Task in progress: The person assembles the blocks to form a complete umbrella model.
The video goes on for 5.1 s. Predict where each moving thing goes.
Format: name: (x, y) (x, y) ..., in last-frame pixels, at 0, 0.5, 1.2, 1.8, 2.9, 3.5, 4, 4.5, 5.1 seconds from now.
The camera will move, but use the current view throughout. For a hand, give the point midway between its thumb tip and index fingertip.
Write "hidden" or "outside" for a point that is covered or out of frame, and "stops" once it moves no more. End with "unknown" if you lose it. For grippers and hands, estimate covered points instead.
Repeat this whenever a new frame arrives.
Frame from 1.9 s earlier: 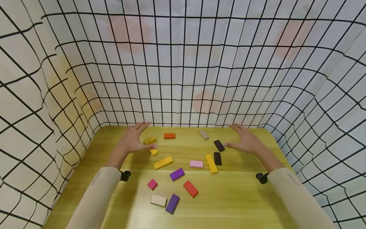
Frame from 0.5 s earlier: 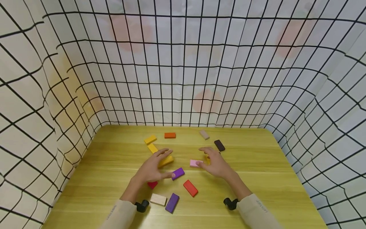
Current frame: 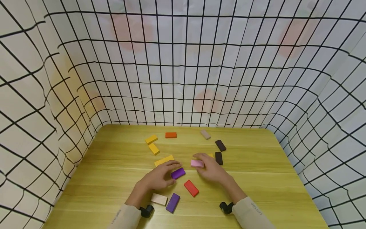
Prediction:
pink block: (197, 163) (195, 166) (192, 166) (191, 163) (187, 160) stops
bright purple block: (178, 174) (179, 175) (178, 177) (177, 177) (179, 178) (182, 173) (183, 174) stops
right hand: (197, 162) (197, 165) (194, 166) (193, 162) (190, 160) stops

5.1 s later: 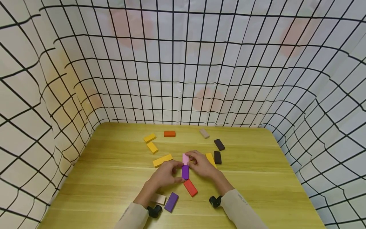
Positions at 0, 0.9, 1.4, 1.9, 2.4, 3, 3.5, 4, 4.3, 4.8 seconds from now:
left hand: (187, 172) (189, 166) stops
right hand: (188, 158) (188, 162) (189, 161) (193, 164) (194, 173) (192, 187) (189, 188) (187, 187) stops

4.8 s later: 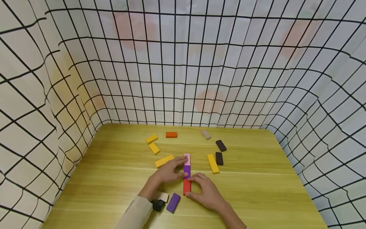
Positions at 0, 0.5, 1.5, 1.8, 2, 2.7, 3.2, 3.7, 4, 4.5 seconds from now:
long yellow block: (213, 163) (213, 163) (213, 163) (213, 163) (213, 163) (212, 162) (209, 163) (205, 161) (203, 155) (196, 151)
right hand: (188, 186) (190, 184) (194, 178) (199, 171) (203, 167) (212, 162) (210, 161) (206, 159) (204, 154) (196, 150)

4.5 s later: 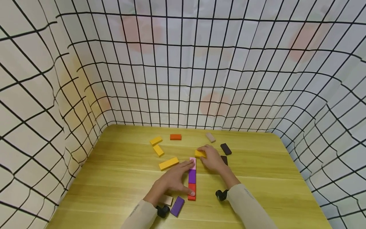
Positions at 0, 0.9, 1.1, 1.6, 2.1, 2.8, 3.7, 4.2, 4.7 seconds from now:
right hand: (201, 153) (198, 154) (198, 154) (199, 155) (196, 167) (195, 172) stops

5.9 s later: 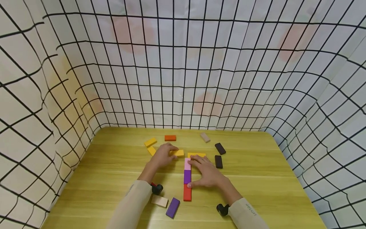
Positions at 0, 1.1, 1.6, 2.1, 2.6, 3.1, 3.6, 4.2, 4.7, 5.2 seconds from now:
dark brown block: (218, 162) (218, 162) (218, 162) (218, 162) (218, 162) (218, 162) (218, 162) (218, 162) (218, 162) (213, 156)
cream block: (160, 201) (160, 201) (160, 201) (162, 205) (162, 209) stops
left hand: (181, 153) (185, 155) (185, 155) (188, 159) (192, 171) unknown

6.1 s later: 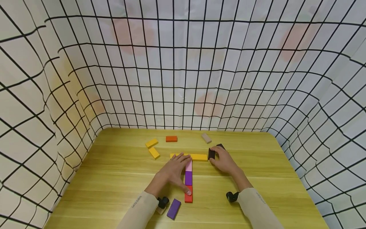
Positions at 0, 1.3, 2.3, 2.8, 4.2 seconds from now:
dark brown block: (221, 146) (221, 146) (221, 149) (222, 149) (211, 142)
right hand: (212, 153) (211, 154) (218, 147) (222, 148) (211, 142)

